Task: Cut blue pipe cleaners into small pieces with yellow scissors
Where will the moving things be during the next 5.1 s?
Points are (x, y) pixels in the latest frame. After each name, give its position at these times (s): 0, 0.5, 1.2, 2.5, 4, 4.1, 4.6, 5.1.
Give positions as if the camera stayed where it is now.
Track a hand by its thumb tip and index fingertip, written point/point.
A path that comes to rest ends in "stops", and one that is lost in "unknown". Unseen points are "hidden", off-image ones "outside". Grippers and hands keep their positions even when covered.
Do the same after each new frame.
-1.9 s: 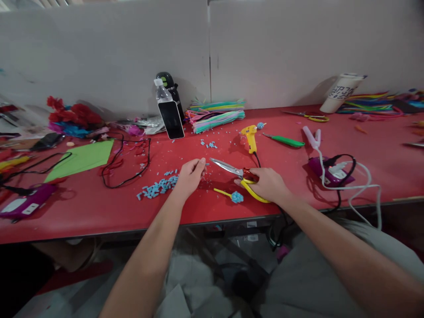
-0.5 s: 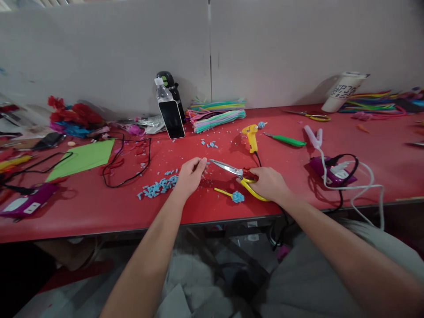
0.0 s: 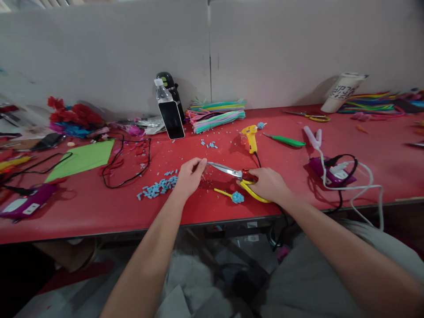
left hand: (206, 161)/(205, 172) (206, 161)/(206, 171) (204, 159)/(201, 173) (206, 160)/(205, 172) (207, 145)/(207, 144) (208, 144)/(208, 143) (206, 142)/(204, 143) (193, 146)/(195, 146)

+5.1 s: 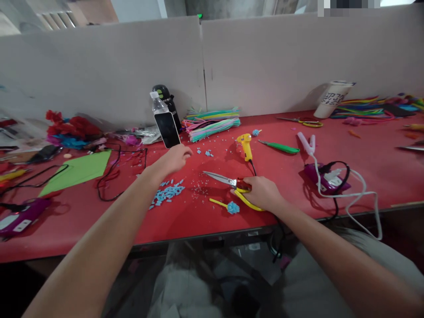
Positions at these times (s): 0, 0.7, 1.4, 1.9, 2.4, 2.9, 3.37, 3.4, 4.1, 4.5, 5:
left hand: (189, 155)/(191, 156) (193, 156)/(194, 159) (191, 174)/(192, 178) (193, 178)/(195, 188) (197, 182)/(196, 180) (195, 182)/(196, 180) (196, 182)/(193, 175) (197, 182)/(193, 175) (195, 181)/(196, 178) (195, 181)/(195, 183) (194, 181)/(196, 185)

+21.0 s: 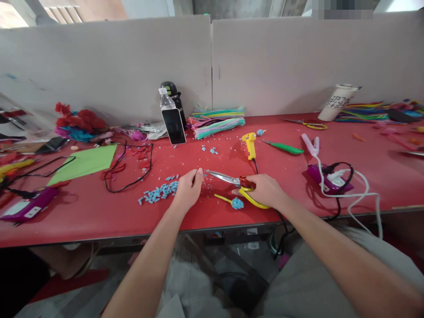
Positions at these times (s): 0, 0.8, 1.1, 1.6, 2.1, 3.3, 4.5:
yellow and red handled scissors: (237, 182) (244, 169) (243, 170) (243, 170) (242, 170) (242, 175) (241, 174)
left hand: (202, 171)/(199, 184) (203, 153)/(206, 150) (208, 151)/(210, 148) (213, 152)/(213, 149) (207, 148)/(208, 148) (208, 155)/(207, 163) (216, 155)/(216, 165)
right hand: (237, 192)/(250, 192) (239, 179)/(254, 184) (239, 181)/(254, 184) (240, 181)/(254, 184) (240, 181)/(252, 184) stops

